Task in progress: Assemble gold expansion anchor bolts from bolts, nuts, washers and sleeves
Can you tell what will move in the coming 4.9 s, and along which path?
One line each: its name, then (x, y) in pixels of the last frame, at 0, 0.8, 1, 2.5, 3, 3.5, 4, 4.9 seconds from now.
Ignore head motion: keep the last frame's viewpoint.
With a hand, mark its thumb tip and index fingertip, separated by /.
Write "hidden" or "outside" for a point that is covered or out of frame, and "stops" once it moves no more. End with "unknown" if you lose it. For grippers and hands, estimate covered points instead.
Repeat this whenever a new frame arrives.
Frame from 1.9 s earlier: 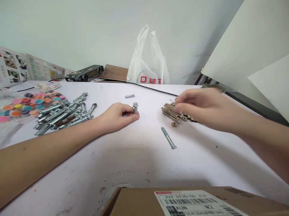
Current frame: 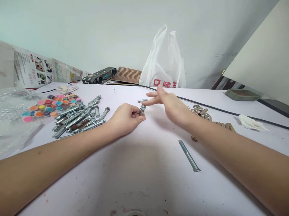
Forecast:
silver expansion anchor bolt: (142, 110) (141, 109) (141, 109) hidden hidden hidden (100, 115) (100, 115)
silver bolt: (189, 155) (189, 155) (189, 155) (190, 158) (169, 146) (140, 112) (144, 110) (145, 110)
silver sleeve: (142, 100) (142, 100) (142, 100) (142, 100) (142, 100) (142, 97) (142, 93) (144, 98)
right hand: (156, 85)/(144, 107) (153, 91)/(144, 108) (155, 90)/(144, 101) (188, 140)/(201, 140) (164, 136)/(172, 139) (142, 109)/(143, 110) (142, 111)/(144, 114) (145, 109)/(141, 114)

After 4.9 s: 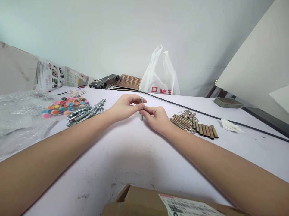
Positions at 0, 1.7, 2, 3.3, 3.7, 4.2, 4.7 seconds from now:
silver sleeve: (141, 102) (142, 111) (142, 113) (143, 113) hidden hidden hidden
small metal nut: (179, 135) (179, 135) hidden hidden (143, 112) stops
left hand: (145, 106)/(144, 107) (144, 117)/(144, 116) (146, 120)/(145, 118) (146, 120)/(144, 119) (147, 119)/(144, 119) (147, 120)/(147, 120) (146, 120)/(148, 120)

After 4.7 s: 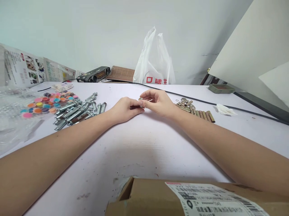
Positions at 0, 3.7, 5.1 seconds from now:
left hand: (144, 111)/(145, 111) (120, 94)/(121, 96) (154, 117)/(146, 119)
right hand: (138, 104)/(139, 99) (176, 118)/(185, 110) (146, 113)/(152, 115)

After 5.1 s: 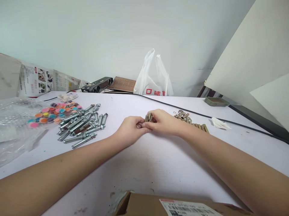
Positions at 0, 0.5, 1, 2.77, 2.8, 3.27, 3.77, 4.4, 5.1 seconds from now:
gold bolt: (148, 118) (145, 118) (138, 114) (141, 121) (141, 122) (142, 117) stops
gold bolt: (150, 117) (157, 119) (164, 120) stops
gold bolt: (152, 119) (155, 127) (165, 130) stops
left hand: (152, 130)/(144, 131) (151, 125)/(147, 131) (143, 115)/(142, 119) (147, 125)/(145, 121) (147, 125)/(145, 121) (150, 123)/(146, 122) stops
right hand: (144, 126)/(150, 127) (143, 123)/(155, 129) (162, 115)/(176, 121) unknown

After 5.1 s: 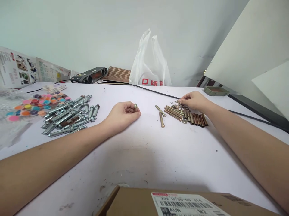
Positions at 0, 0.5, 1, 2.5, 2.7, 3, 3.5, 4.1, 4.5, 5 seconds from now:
gold washer: hidden (163, 91) (134, 104) (136, 106) stops
left hand: (145, 113)/(140, 114) (145, 112)/(140, 113) (143, 112)/(141, 113) (144, 109)/(140, 108) (144, 109)/(141, 110) (144, 111)/(142, 113) stops
right hand: (178, 102)/(181, 104) (162, 91)/(164, 93) (136, 102)/(136, 106) unknown

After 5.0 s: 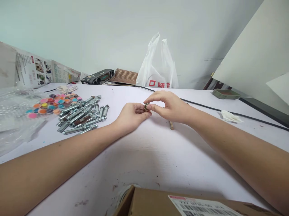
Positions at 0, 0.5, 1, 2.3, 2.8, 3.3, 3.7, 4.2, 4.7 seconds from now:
gold bolt: (146, 109) (146, 108) (144, 108) (141, 105) (139, 105) (103, 97) (103, 101) (103, 103) (103, 105)
gold bolt: (168, 112) (168, 112) (168, 112) (168, 112) (168, 112) (168, 112) (168, 112) (167, 112) (160, 101)
gold sleeve: hidden hidden (144, 109) hidden hidden (101, 99) (101, 101) (102, 103) (102, 106)
gold washer: (146, 108) (145, 107) (144, 106) (141, 105) (139, 104) (104, 93) (104, 99) (105, 100) (106, 101)
gold hex nut: (146, 106) (147, 104) (144, 104) (141, 103) (139, 102) (104, 92) (104, 98) (105, 99) (107, 100)
left hand: (154, 113)/(152, 114) (154, 112)/(148, 116) (153, 111)/(149, 112) (151, 110)/(147, 111) (150, 109)/(146, 111) (112, 100)/(102, 104) (108, 103)/(100, 105) (110, 103)/(102, 104) (149, 100)/(147, 105)
right hand: (149, 107)/(144, 106) (147, 109)/(145, 107) (154, 96)/(149, 100) (156, 103)/(156, 114) unknown

